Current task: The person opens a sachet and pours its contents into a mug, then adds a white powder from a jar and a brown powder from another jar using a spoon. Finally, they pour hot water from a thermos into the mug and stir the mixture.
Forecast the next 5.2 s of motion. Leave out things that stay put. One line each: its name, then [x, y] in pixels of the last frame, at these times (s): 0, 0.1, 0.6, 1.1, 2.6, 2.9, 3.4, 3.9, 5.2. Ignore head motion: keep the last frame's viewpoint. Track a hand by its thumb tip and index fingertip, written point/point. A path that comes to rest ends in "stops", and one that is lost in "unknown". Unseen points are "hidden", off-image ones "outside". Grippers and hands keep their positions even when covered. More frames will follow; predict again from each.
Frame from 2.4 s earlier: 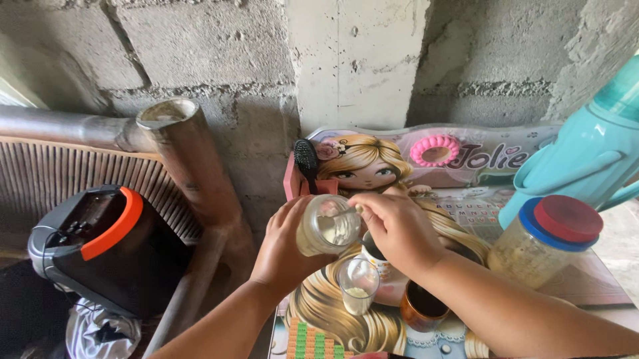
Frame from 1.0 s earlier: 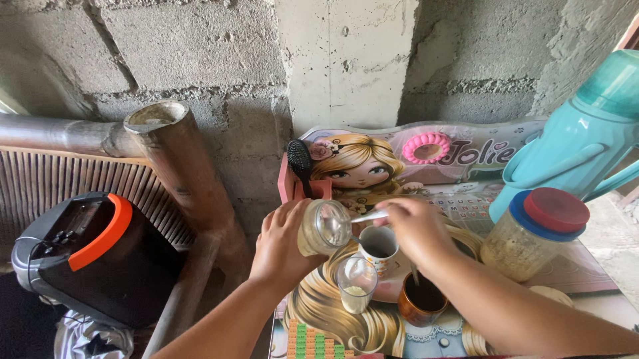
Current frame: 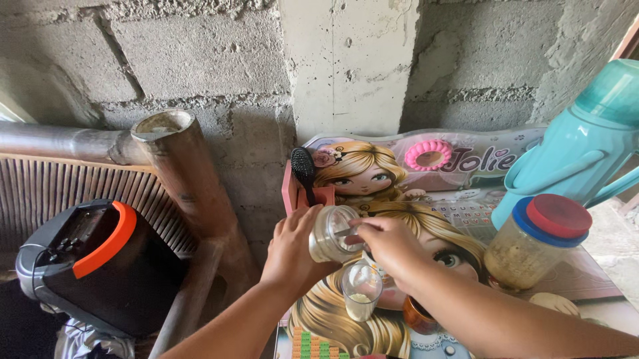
small clear jar of white powder: [332, 235] [334, 235] [319, 234] [318, 245] [323, 242] [318, 243] [354, 237] [365, 243] [343, 236]
metal spoon: [345, 232] [347, 233] [370, 217] [409, 220] [338, 238] [353, 226] [417, 221] [463, 266] [366, 222]
left hand: [340, 267]/[318, 201] [343, 267]/[319, 201] [329, 264]/[305, 212] [334, 269]/[296, 230] [335, 270]/[305, 214] [329, 270]/[304, 215] [368, 267]/[327, 208] [377, 265]/[343, 221] [352, 265]/[321, 207]
right hand: [361, 232]/[350, 229] [358, 232]/[346, 230] [418, 210]/[405, 213] [442, 203]/[435, 205] [356, 221]/[351, 223] [388, 210]/[377, 216] [469, 201]/[457, 207] [481, 250]/[471, 247] [391, 204]/[381, 209]

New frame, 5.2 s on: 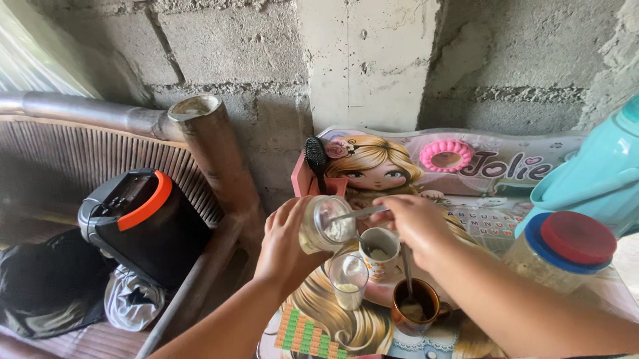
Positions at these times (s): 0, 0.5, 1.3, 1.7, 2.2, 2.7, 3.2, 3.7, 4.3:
small clear jar of white powder: [326, 224] [320, 225] [338, 223] [340, 219] [343, 227] [351, 237] [342, 244] [290, 255] [312, 207]
metal spoon: [356, 214] [407, 208] [350, 212] [358, 211] [383, 213] [454, 249] [442, 232] [378, 240] [367, 259]
left hand: [330, 253]/[308, 194] [327, 251]/[300, 198] [346, 253]/[323, 197] [350, 248]/[324, 189] [346, 260]/[322, 199] [357, 266]/[330, 209] [356, 273]/[317, 222] [310, 283]/[261, 241] [330, 237]/[283, 189]
right hand: [384, 200]/[374, 203] [446, 195]/[435, 196] [368, 214]/[360, 205] [380, 201]/[374, 200] [414, 198]/[400, 202] [490, 230]/[479, 226] [497, 214]/[478, 215] [410, 226]/[399, 222] [448, 239]/[448, 219]

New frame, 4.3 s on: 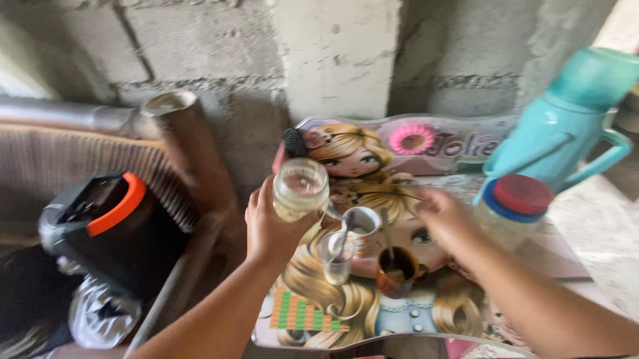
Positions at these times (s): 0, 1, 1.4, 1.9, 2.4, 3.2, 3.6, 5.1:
small clear jar of white powder: [300, 191] [538, 176] [566, 184] [574, 183] [588, 183] [413, 172] [378, 182] [404, 182]
red jar lid: [522, 193] [523, 148] [525, 168] [548, 170] [568, 160] [419, 157] [376, 168] [421, 161]
tall plastic jar of brown powder: [505, 224] [505, 224] [505, 224] [505, 224] [505, 224] [505, 224] [505, 224] [574, 210]
blue jar lid: [513, 203] [513, 203] [513, 203] [513, 203] [513, 203] [513, 203] [513, 203] [574, 156]
left hand: [318, 217]/[271, 177] [492, 201]/[450, 151] [516, 211]/[465, 155] [526, 216]/[470, 156] [537, 206]/[480, 152] [386, 202]/[342, 163] [356, 201]/[330, 173] [594, 184]/[567, 144]
right hand: [420, 212]/[418, 196] [515, 171]/[474, 127] [504, 170]/[461, 144] [537, 183]/[499, 149] [530, 189]/[506, 145] [411, 186]/[398, 142] [379, 197]/[372, 160] [597, 205]/[567, 154]

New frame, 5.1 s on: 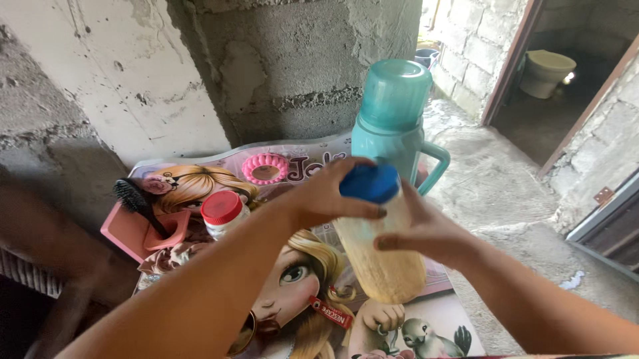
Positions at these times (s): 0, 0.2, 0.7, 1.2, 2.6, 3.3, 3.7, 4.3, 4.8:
tall plastic jar of brown powder: [380, 242] [379, 236] [375, 236] [380, 251] [358, 260] [338, 244] [302, 234] [272, 233] [272, 208]
blue jar lid: [369, 182] [369, 172] [363, 184] [359, 207] [323, 238] [302, 226] [236, 196] [224, 204] [214, 205]
left hand: [377, 219]/[370, 166] [385, 195]/[376, 158] [383, 219]/[357, 149] [365, 234]/[364, 163] [350, 214]/[314, 225] [332, 204]/[313, 208] [261, 193]/[244, 192] [240, 227]/[223, 187] [240, 227]/[246, 164]
right hand: [379, 244]/[377, 175] [369, 230]/[373, 162] [359, 245]/[382, 163] [377, 266]/[378, 177] [348, 287]/[342, 204] [324, 271]/[323, 191] [285, 260]/[291, 182] [254, 257]/[263, 190] [249, 224]/[272, 159]

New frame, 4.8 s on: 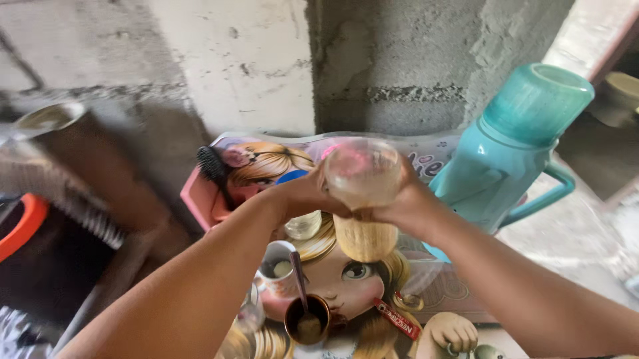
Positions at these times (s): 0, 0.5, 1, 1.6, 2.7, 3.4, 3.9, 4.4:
metal spoon: [244, 287] [244, 287] [244, 287] [234, 293] [192, 316] [194, 316] [196, 268] [135, 312]
tall plastic jar of brown powder: [363, 199] [266, 245] [160, 321] [164, 334] [180, 329] [172, 326] [146, 318] [157, 315]
left hand: [345, 216]/[345, 149] [268, 251]/[245, 182] [185, 337]/[118, 292] outside/[130, 313] outside/[155, 302] outside/[152, 297] [169, 358]/[109, 295] [185, 355]/[119, 286]
right hand: [355, 215]/[380, 150] [281, 244]/[262, 167] [275, 249]/[278, 213] [241, 273]/[240, 267] [198, 304]/[198, 301] [196, 298]/[197, 298] [227, 232]/[222, 238] [143, 289]/[145, 283]

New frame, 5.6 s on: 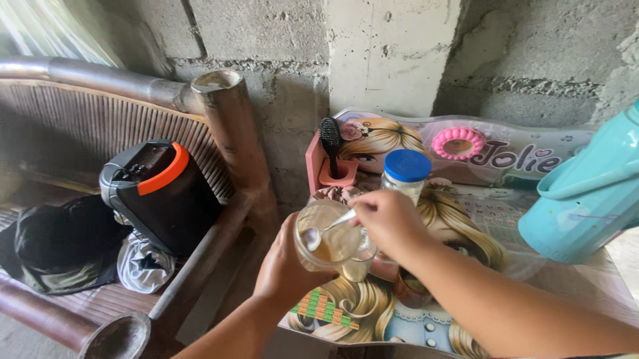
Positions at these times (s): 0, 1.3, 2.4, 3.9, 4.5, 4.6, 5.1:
metal spoon: [332, 225] [315, 233] [352, 209] [359, 208] [313, 245] [314, 251] [345, 236]
tall plastic jar of brown powder: [326, 237] [312, 228] [305, 227] [311, 239] stops
left hand: [334, 276]/[298, 214] [326, 268]/[284, 203] [317, 264]/[272, 203] [320, 276]/[282, 212] [316, 284]/[282, 211] [316, 288]/[287, 215] [320, 282]/[285, 214]
right hand: [358, 206]/[351, 205] [329, 221]/[324, 219] [393, 189]/[382, 196] [398, 192]/[389, 192] [328, 237]/[322, 229] [330, 237]/[323, 236] [384, 222]/[371, 226]

